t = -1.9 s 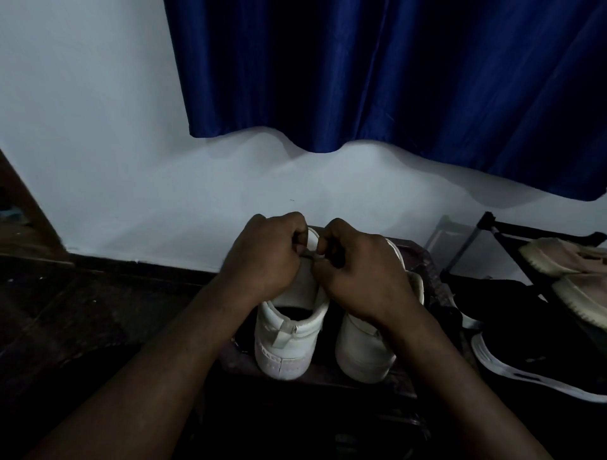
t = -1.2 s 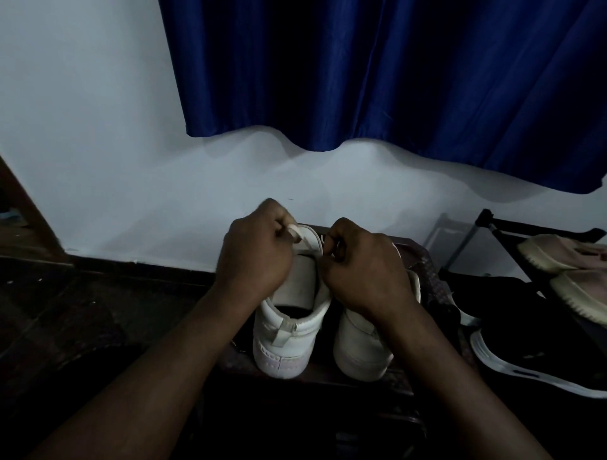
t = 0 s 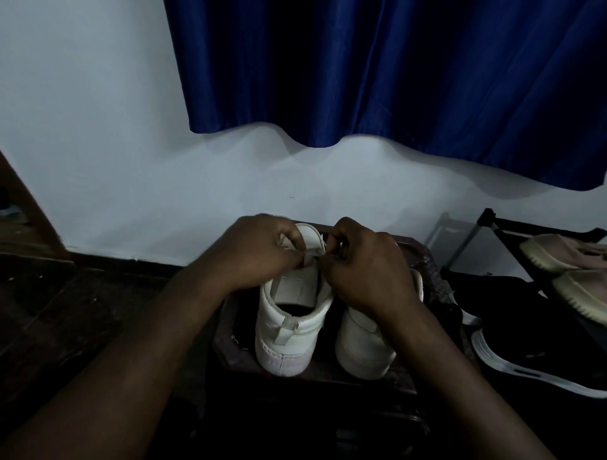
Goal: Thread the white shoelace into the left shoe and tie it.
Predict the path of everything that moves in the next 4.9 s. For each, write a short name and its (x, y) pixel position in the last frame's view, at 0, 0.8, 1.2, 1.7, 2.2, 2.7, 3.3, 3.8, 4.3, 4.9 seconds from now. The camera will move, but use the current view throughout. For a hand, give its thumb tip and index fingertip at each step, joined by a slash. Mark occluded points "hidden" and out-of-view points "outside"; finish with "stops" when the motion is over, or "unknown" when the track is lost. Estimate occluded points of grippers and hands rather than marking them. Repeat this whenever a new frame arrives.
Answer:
white shoelace: (305, 253) (261, 240) (308, 252) (245, 229) (252, 231) (294, 235) (304, 236) (314, 256) (304, 239) (310, 242)
left hand: (311, 256)/(306, 252) (280, 202)/(271, 205) (305, 250)/(308, 249) (226, 188)/(229, 184) (271, 207)/(277, 185) (291, 255)/(302, 218) (294, 250)/(295, 214) (295, 246)/(293, 230) (291, 256)/(288, 240) (287, 255)/(287, 239)
right hand: (327, 258)/(332, 252) (327, 259)/(332, 254) (324, 259)/(331, 255) (327, 259)/(333, 254) (324, 262)/(312, 246) (309, 260)/(308, 245) (306, 273)/(306, 259) (308, 261)/(325, 265) (318, 253)/(311, 256) (311, 246)/(309, 237)

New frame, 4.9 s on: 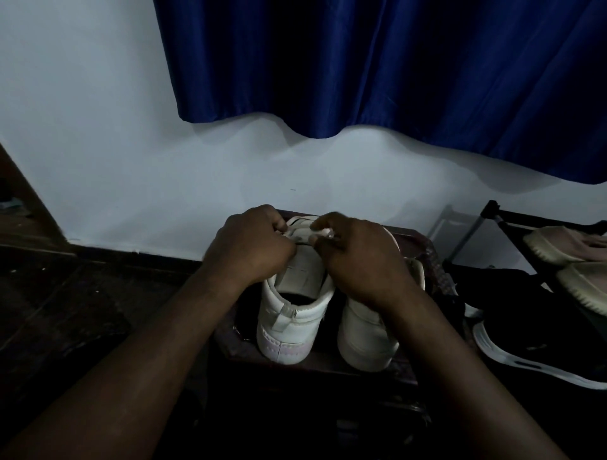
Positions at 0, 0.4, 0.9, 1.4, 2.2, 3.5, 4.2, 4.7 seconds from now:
white shoelace: (313, 233) (347, 205) (303, 236) (342, 228) (392, 173) (316, 220) (351, 156) (339, 204)
left hand: (289, 246)/(289, 230) (287, 248)/(286, 229) (288, 247)/(286, 229) (290, 247)/(287, 228) (289, 248)/(318, 228) (313, 199)/(314, 189) (319, 120)/(314, 100) (319, 254)/(306, 183)
right hand: (313, 237)/(312, 228) (377, 200)/(369, 196) (316, 237)/(318, 245) (366, 184)/(345, 193) (393, 181)/(381, 183) (306, 235)/(323, 203) (299, 231)/(304, 240) (333, 200)/(325, 202)

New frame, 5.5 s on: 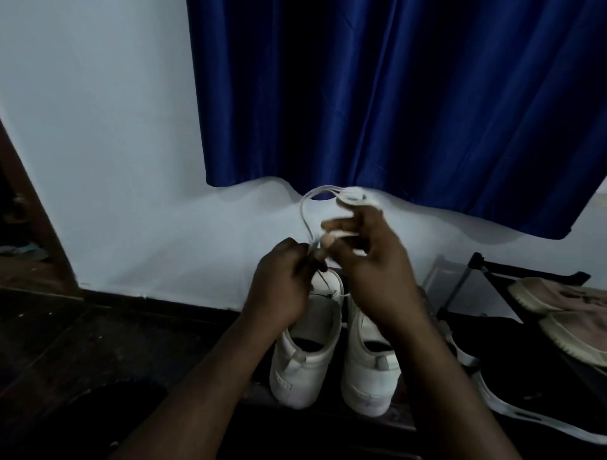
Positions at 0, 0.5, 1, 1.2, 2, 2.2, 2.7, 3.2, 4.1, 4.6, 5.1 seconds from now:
white shoelace: (311, 204) (312, 251) (264, 187) (263, 263) (264, 281) (251, 262) (195, 268) (134, 292) (129, 337) (119, 313) (120, 306)
left hand: (319, 253)/(312, 277) (306, 217)/(313, 243) (235, 77)/(268, 106) (296, 192)/(303, 222) (248, 202)/(257, 231) (210, 197)/(227, 214) (172, 236)/(172, 249) (128, 242)/(144, 251) (140, 263)/(154, 267) (110, 258)/(113, 242) (63, 274)/(49, 258)
right hand: (325, 235)/(334, 209) (321, 294)/(326, 292) (326, 295)/(332, 276) (309, 294)/(326, 274) (268, 291)/(266, 259) (281, 294)/(256, 255) (226, 263)/(221, 284) (186, 259)/(195, 262) (137, 294)/(130, 272) (113, 310)/(93, 317) (134, 303)/(123, 324)

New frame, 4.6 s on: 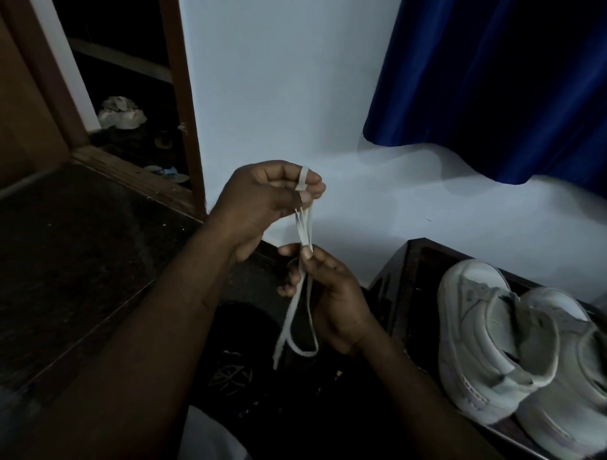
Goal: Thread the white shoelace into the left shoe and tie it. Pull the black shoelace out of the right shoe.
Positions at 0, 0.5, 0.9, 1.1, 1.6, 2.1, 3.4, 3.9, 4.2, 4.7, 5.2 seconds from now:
white shoelace: (304, 256) (293, 248) (315, 274) (312, 283) (314, 283) (228, 318) hidden hidden hidden hidden hidden
white sneaker: (567, 370) (567, 370) (567, 370) (567, 370) (567, 370) (567, 370) (567, 370) (567, 370) (567, 370) (583, 383) (561, 372)
left hand: (305, 200)/(314, 184) (248, 204)/(238, 186) (281, 295)/(286, 291) (279, 303)/(284, 296) (311, 299)/(314, 283) (227, 307)/(227, 305) (315, 271)/(321, 273) (481, 258)/(500, 261) (559, 287)/(572, 294) outside/(599, 335) (575, 335)/(571, 307)
right hand: (300, 252)/(278, 252) (310, 249)/(299, 266) (347, 237)/(333, 242) (342, 237)/(328, 245) (334, 242)/(321, 244) (244, 324)/(242, 321) (345, 269)/(345, 257) (510, 269)/(503, 262) (593, 304)/(588, 300) outside outside

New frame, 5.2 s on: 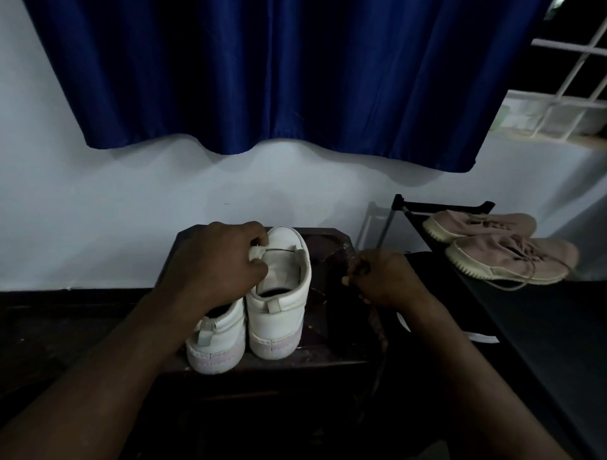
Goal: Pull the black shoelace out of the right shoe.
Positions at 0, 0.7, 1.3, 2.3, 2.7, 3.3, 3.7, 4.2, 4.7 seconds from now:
black shoelace: (327, 270) (327, 270) (323, 284) (323, 242) (314, 236) (327, 230) (307, 244) (304, 247) (299, 253)
white sneaker: (279, 294) (277, 296) (278, 295) (278, 295) (277, 295) (273, 299) (271, 299) stops
left hand: (259, 264)/(263, 242) (262, 262)/(271, 241) (263, 261)/(271, 242) (268, 259)/(274, 245) (280, 236)/(290, 234) (298, 245)/(288, 259) (296, 248)/(293, 253) (289, 248)/(300, 249) (284, 250)/(294, 250)
right hand: (342, 281)/(351, 281) (327, 283)/(341, 270) (326, 292)/(344, 295) (331, 234)/(330, 236) (328, 236)/(319, 223) (329, 232)/(324, 232) (314, 241)/(312, 238) (312, 256)/(306, 254) (312, 255)/(298, 250)

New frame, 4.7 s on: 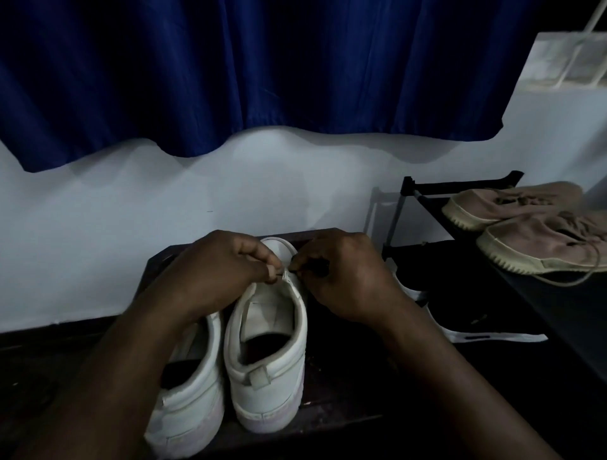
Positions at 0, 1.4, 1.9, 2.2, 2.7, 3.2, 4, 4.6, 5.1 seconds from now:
black shoelace: (292, 271) (292, 268) (291, 267) (287, 269) (272, 257) (273, 256) (263, 257) (254, 252) (273, 251)
white sneaker: (267, 336) (268, 336) (269, 337) (271, 336) (270, 337) (266, 336) (251, 339) (260, 339) (263, 341)
left hand: (272, 272)/(285, 271) (274, 268)/(285, 266) (275, 267)/(282, 270) (276, 259)/(276, 269) (254, 247)/(262, 253) (268, 284)/(255, 264) (238, 275)/(247, 276) (233, 267)/(246, 266) (277, 239)/(275, 246)
right hand: (309, 272)/(291, 268) (306, 268)/(305, 266) (292, 269)/(309, 261) (292, 265)/(295, 256) (277, 265)/(272, 254) (278, 254)/(278, 255) (250, 227)/(248, 221) (249, 241)/(247, 237) (243, 211)/(243, 202)

